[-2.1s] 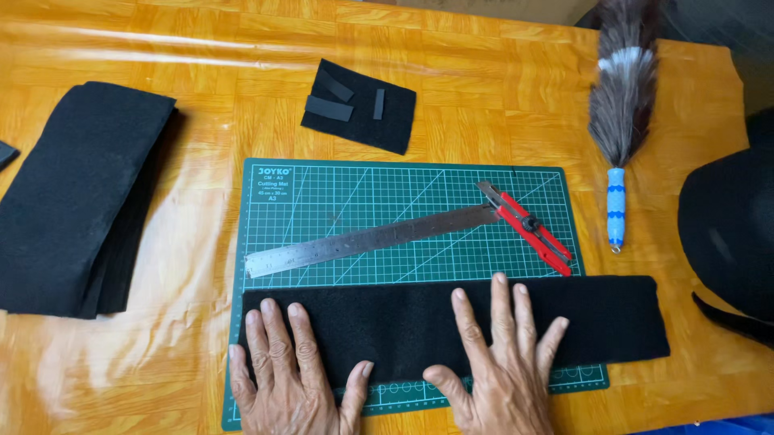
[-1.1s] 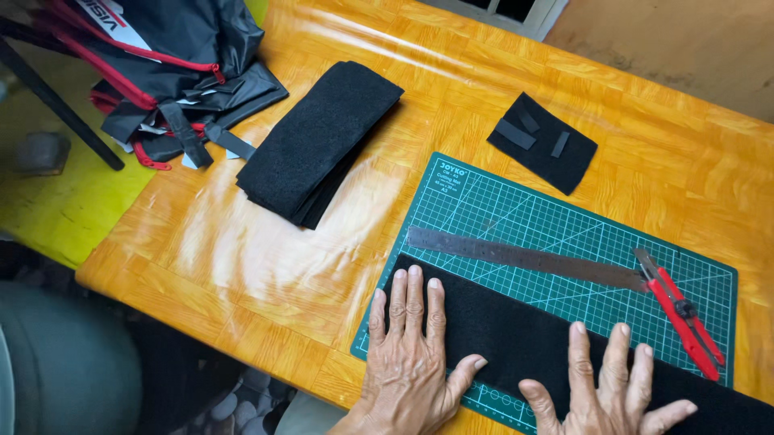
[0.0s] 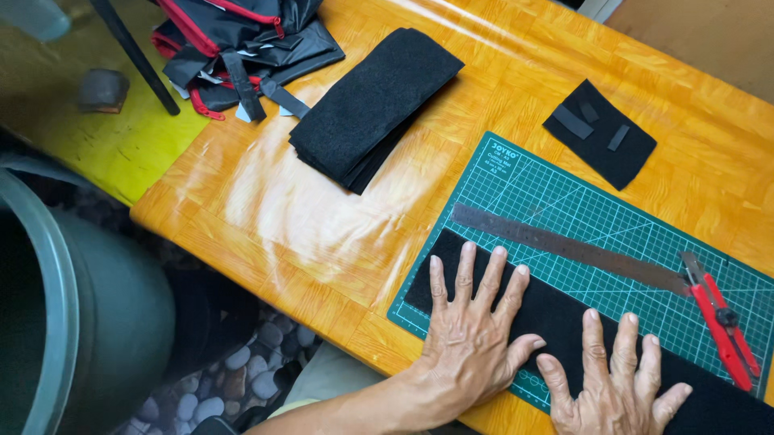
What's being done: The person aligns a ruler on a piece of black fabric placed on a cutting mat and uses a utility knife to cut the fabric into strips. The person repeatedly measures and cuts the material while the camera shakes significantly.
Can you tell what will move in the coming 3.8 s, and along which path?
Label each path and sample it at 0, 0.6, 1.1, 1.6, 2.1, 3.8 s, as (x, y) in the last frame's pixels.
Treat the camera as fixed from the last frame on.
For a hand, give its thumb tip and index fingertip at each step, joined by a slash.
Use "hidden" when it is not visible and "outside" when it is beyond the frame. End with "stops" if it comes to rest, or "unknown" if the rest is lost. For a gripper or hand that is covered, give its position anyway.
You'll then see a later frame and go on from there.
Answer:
left hand: (541, 343)/(526, 268) (531, 332)/(522, 261) (533, 332)/(524, 260) (532, 330)/(524, 258) (531, 332)/(529, 260) (530, 348)/(508, 265)
right hand: (543, 353)/(592, 313) (540, 360)/(599, 318) (544, 363)/(608, 322) (566, 359)/(631, 322) (566, 363)/(629, 324) (562, 361)/(611, 327)

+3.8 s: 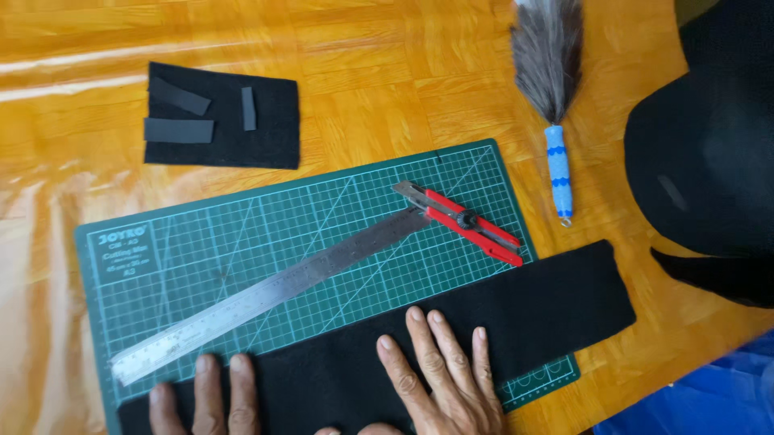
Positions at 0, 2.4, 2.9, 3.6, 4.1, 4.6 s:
left hand: (332, 421)/(243, 361) (291, 419)/(235, 359) (293, 417)/(235, 358) (295, 414)/(238, 359) (304, 415)/(245, 356) (303, 416)/(244, 357)

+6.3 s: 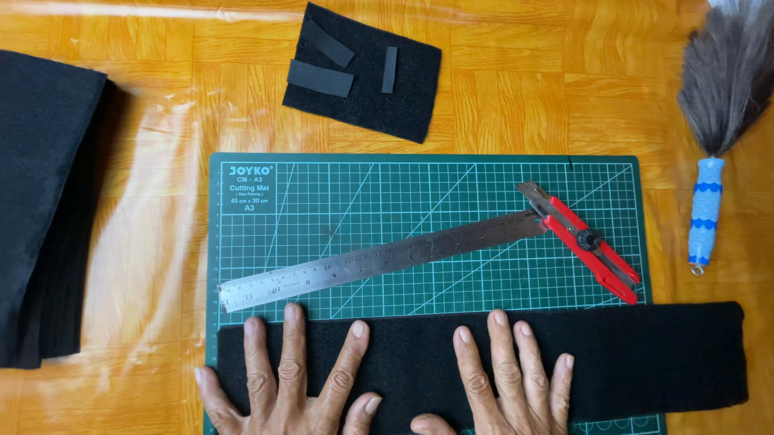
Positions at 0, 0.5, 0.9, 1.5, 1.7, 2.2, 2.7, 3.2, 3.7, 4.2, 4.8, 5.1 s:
left hand: (383, 394)/(359, 325) (379, 394)/(354, 326) (375, 401)/(356, 333) (363, 420)/(341, 354) outside/(345, 365) (364, 415)/(347, 359) (387, 411)/(353, 337) (366, 430)/(343, 359) (369, 426)/(323, 346) (376, 405)/(332, 338) (447, 427)/(444, 343) (396, 419)/(385, 329)

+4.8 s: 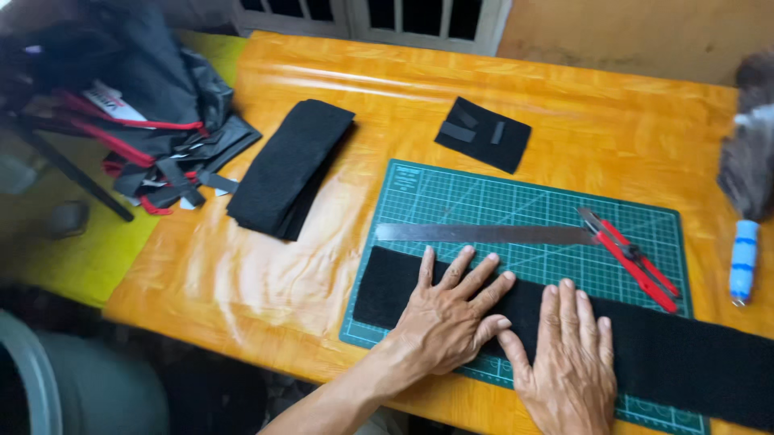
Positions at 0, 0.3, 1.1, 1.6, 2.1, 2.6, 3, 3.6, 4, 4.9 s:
left hand: (507, 322)/(512, 275) (474, 310)/(475, 260) (377, 285)/(379, 265) (373, 285)/(378, 262) (374, 286)/(379, 264) (374, 285)/(379, 264) (374, 285)/(379, 265) (375, 290)/(380, 270) (372, 300)/(374, 277) (362, 316)/(367, 286)
right hand: (502, 336)/(553, 288) (503, 335)/(553, 286) (517, 347)/(569, 298) (513, 350)/(566, 299) (511, 348)/(563, 296) (508, 346)/(560, 295) (511, 345)/(561, 296) (502, 336)/(552, 286) (500, 355)/(560, 304) (517, 329)/(521, 288)

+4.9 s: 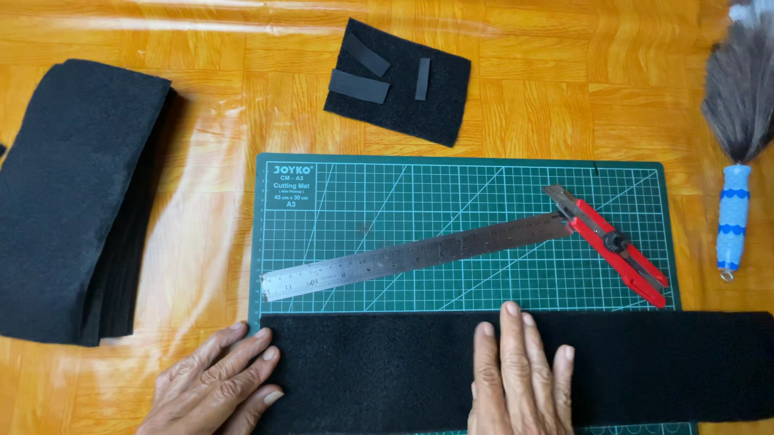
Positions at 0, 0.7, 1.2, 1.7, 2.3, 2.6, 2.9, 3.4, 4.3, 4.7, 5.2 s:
left hand: (275, 387)/(271, 350) (265, 395)/(259, 365) (266, 397)/(264, 362) (269, 400)/(263, 362) (270, 395)/(264, 361) (284, 386)/(280, 352) (261, 392)/(267, 352) (265, 382)/(267, 352) (232, 430)/(247, 389) (250, 430)/(254, 384) (267, 425)/(274, 376)
right hand: (481, 369)/(482, 325) (380, 409)/(412, 320) (386, 408)/(421, 319) (398, 407)/(427, 319) (389, 408)/(424, 319) (431, 405)/(485, 323) (434, 400)/(496, 320) (464, 388)/(502, 318) (477, 398)/(502, 327) (479, 404)/(502, 331) (486, 413)/(515, 350)

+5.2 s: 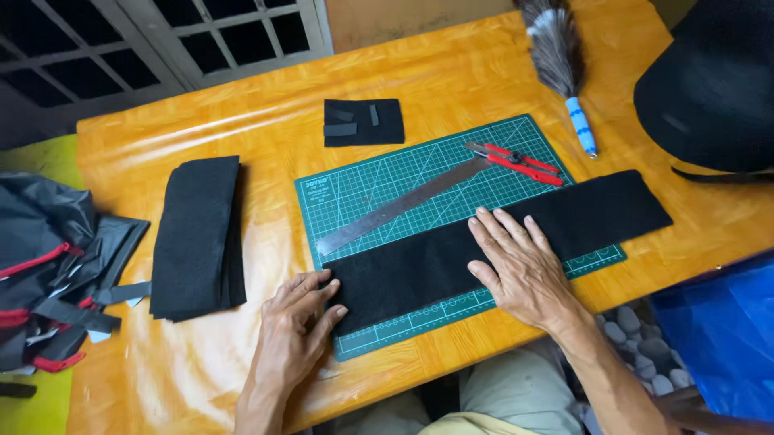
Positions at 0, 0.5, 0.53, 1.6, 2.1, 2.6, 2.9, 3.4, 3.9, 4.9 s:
steel ruler: (405, 203) (405, 203) (405, 203) (405, 203) (405, 203) (405, 203) (405, 203) (398, 200) (400, 199) (376, 166)
left hand: (343, 309)/(338, 284) (423, 263)/(440, 231) (440, 260)/(457, 233) (481, 248)/(481, 235) (488, 247)/(488, 225) (495, 249)/(491, 226) (489, 249)/(487, 226) (485, 251)/(481, 228) (487, 251)/(480, 231) (495, 252)/(486, 230)

